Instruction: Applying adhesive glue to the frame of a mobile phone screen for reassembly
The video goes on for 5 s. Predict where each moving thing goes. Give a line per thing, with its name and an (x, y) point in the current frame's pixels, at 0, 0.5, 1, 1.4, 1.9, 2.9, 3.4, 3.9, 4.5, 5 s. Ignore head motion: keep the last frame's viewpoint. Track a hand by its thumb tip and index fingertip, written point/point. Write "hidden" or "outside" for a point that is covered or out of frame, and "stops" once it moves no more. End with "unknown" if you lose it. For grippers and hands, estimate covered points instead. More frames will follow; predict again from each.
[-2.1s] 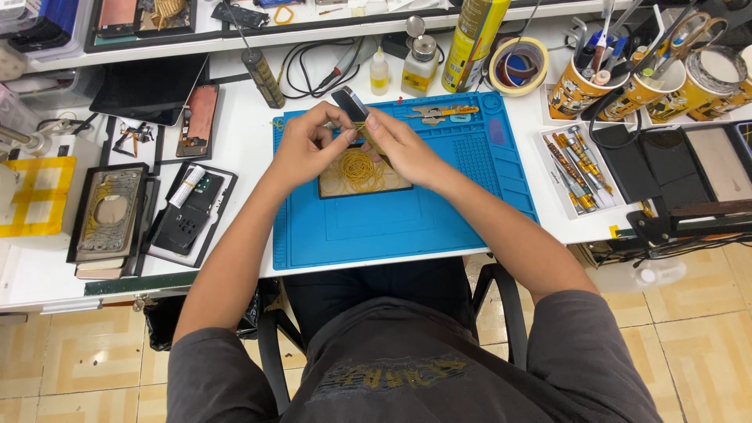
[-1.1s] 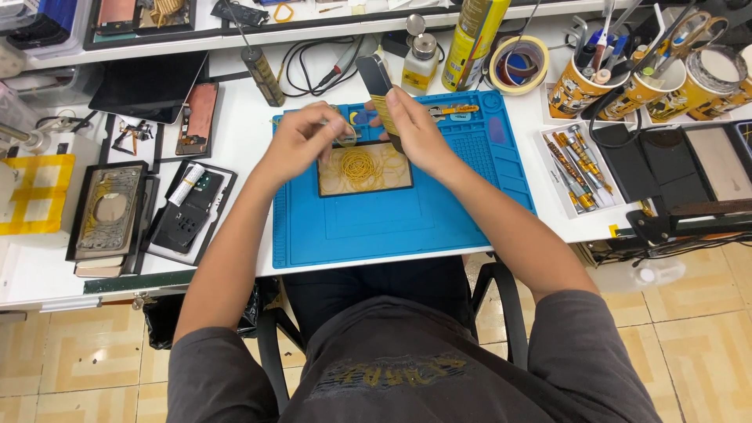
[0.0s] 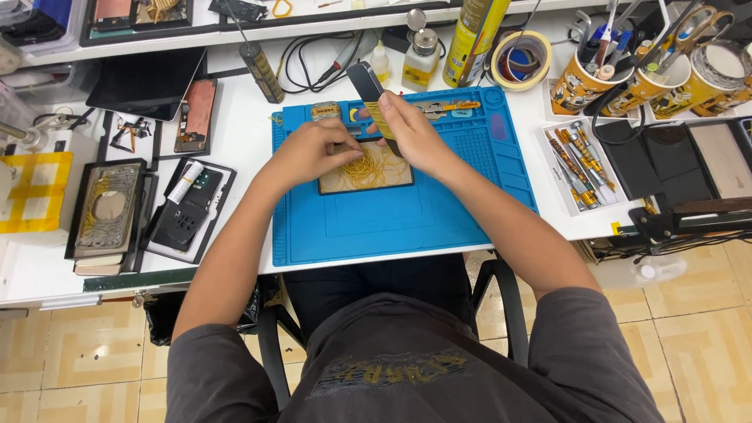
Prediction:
dark blue smartphone wrapped in rubber bands: (376, 106) (374, 110) (364, 125) (363, 125) (363, 123) (355, 136) (384, 100) (381, 101) (366, 123) (363, 125)
yellow rubber band: hidden (356, 127) (359, 124) (357, 124) (356, 123) (311, 118) hidden hidden hidden hidden
left hand: (360, 155)/(361, 149) (348, 130)/(350, 127) (353, 124)/(352, 119) (350, 123)/(349, 121) (350, 122)/(348, 120) (295, 84)/(296, 101) (342, 122)/(347, 132) (361, 156)/(360, 153) (354, 127)/(354, 117) (352, 126)/(351, 123)
right hand: (382, 97)/(364, 89) (386, 101)/(371, 93) (369, 114)/(351, 105) (367, 120)/(344, 105) (368, 116)/(346, 106) (353, 157)/(335, 114) (390, 87)/(369, 99) (388, 89)/(368, 103) (368, 109)/(352, 103) (363, 117)/(344, 110)

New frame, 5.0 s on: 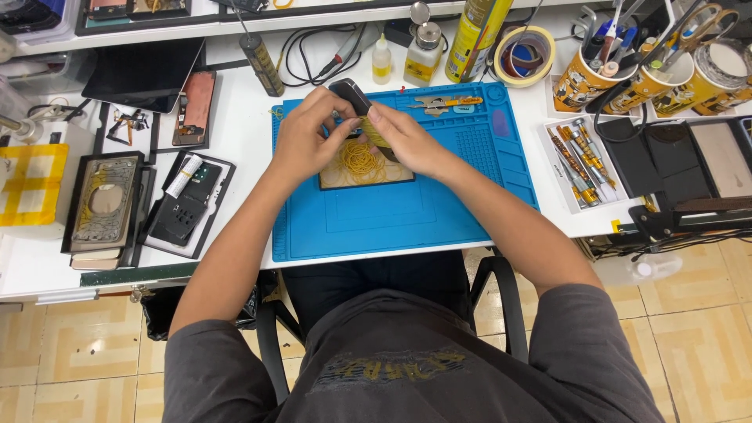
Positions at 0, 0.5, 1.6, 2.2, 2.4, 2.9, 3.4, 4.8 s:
dark blue smartphone wrapped in rubber bands: (365, 119) (378, 106) (367, 112) (362, 118) (358, 114) (383, 100) (379, 103) (383, 111)
yellow rubber band: (360, 119) (361, 112) (359, 118) (333, 97) (312, 85) hidden hidden hidden
left hand: (354, 120)/(354, 117) (350, 118)/(349, 115) (354, 120)/(354, 118) (319, 91)/(321, 98) (292, 77)/(296, 82) (314, 83)/(319, 88) (360, 153)/(359, 147) (362, 131)/(348, 123)
right hand: (367, 111)/(346, 103) (384, 95)/(363, 91) (382, 105)/(359, 97) (361, 121)/(344, 89) (364, 124)/(342, 92) (392, 83)/(362, 102) (386, 88)/(362, 97) (392, 89)/(363, 102)

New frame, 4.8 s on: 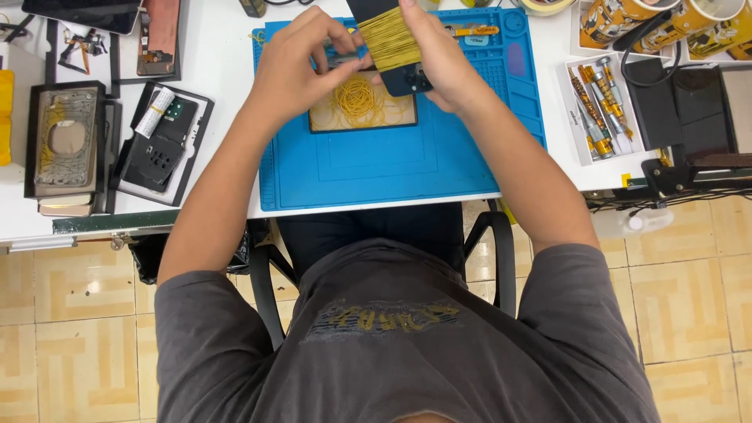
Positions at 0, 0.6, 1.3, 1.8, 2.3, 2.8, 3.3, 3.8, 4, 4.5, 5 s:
dark blue smartphone wrapped in rubber bands: (387, 35) (369, 48) (356, 39) (376, 28) (395, 9) (395, 8) (392, 13) (361, 49) (361, 49) (361, 29) (359, 37)
yellow rubber band: (362, 55) (359, 44) (329, 24) hidden hidden hidden hidden hidden hidden hidden hidden
yellow rubber band: hidden hidden hidden hidden hidden hidden hidden (359, 50) (355, 49) (364, 51) (324, 5)
left hand: (360, 61)/(344, 50) (352, 44)/(348, 44) (328, 29)/(324, 32) outside (361, 69)/(363, 69) (359, 72)/(359, 72) (353, 65)/(347, 56) (353, 51)/(350, 49) (350, 46)/(346, 47) (361, 63)/(364, 54) (314, 11)/(316, 14)
right hand: (401, 4)/(362, 23) (372, 30)/(344, 12) (358, 46)/(337, 5) (387, 4)/(353, 21) outside/(368, 7) outside/(371, 2) outside/(370, 10) (365, 36)/(340, 16) (365, 36)/(340, 17) (372, 26)/outside (363, 43)/(341, 0)

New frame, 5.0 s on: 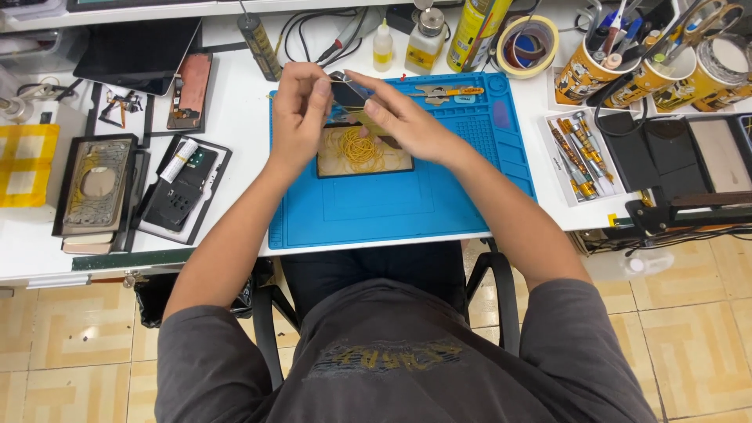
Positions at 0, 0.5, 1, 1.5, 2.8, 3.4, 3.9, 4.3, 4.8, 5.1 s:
dark blue smartphone wrapped in rubber bands: (362, 101) (372, 109) (399, 71) (386, 80) (367, 111) (349, 91) (348, 70) (378, 74) (366, 98) (367, 109)
left hand: (325, 83)/(327, 84) (287, 45)/(289, 55) (363, 135)/(361, 135) (359, 118)/(346, 124) (359, 108)/(352, 91) (335, 77)/(323, 58) (317, 68)/(324, 63) (351, 98)/(358, 87) (349, 96)/(338, 79) (353, 102)/(351, 100)
right hand: (365, 106)/(347, 73) (365, 117)/(356, 75) (408, 56)/(388, 65) (394, 67)/(380, 79) (383, 97)/(352, 99) (375, 96)/(360, 86) (359, 141)/(364, 65) (372, 105)/(362, 85) (365, 113)/(355, 91) (361, 123)/(349, 94)

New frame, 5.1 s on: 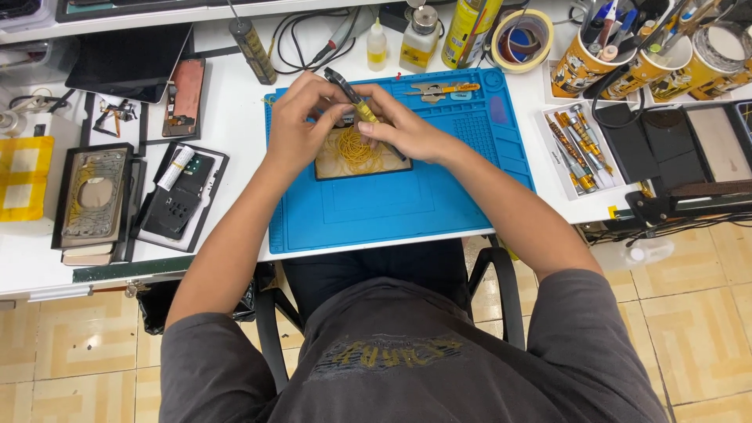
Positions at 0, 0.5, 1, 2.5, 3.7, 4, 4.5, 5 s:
dark blue smartphone wrapped in rubber bands: (363, 110) (365, 103) (364, 88) (362, 98) (360, 96) (351, 128) stops
yellow rubber band: (355, 106) (355, 104) (352, 108) (351, 106) (339, 96) (317, 92) stops
left hand: (349, 104)/(347, 102) (347, 105)/(345, 107) (349, 109)/(347, 110) (342, 105)/(333, 108) (325, 90)/(329, 95) (297, 65)/(299, 73) (301, 72)/(305, 78) (295, 68)/(299, 78)
right hand: (358, 125)/(345, 95) (360, 115)/(347, 83) (354, 113)/(359, 52) (354, 119)/(351, 73) (353, 120)/(350, 66) (352, 158)/(331, 96) (350, 155)/(333, 90) (351, 155)/(334, 88)

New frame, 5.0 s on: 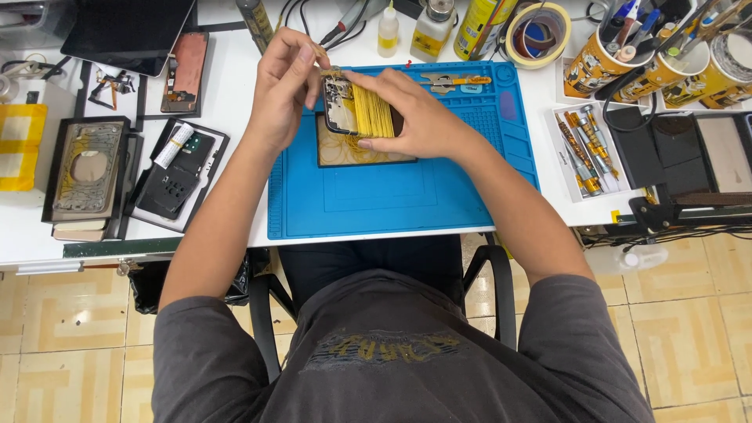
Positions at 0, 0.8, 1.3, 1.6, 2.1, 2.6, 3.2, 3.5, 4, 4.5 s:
dark blue smartphone wrapped in rubber bands: (363, 109) (367, 100) (369, 93) (371, 95) (406, 60) (402, 59) (376, 99) (377, 99) (378, 83) (374, 86)
yellow rubber band: (328, 71) (319, 84) (325, 90) (326, 90) hidden hidden hidden hidden hidden hidden
left hand: (310, 48)/(313, 58) (295, 40)/(301, 46) (297, 38)/(299, 47) (297, 48)/(301, 50) (274, 31)/(280, 32) (369, 139)/(368, 131) (361, 87)/(356, 82) (359, 87)/(356, 84) (361, 88)/(352, 89) (336, 71)/(338, 76)
right hand: (361, 144)/(348, 72) (361, 134)/(354, 63) (361, 127)/(360, 57) (364, 128)/(367, 56) (392, 78)/(395, 35) (391, 78)/(393, 31) (369, 104)/(351, 75) (370, 104)/(354, 76) (376, 96)/(363, 58) (364, 112)/(365, 57)

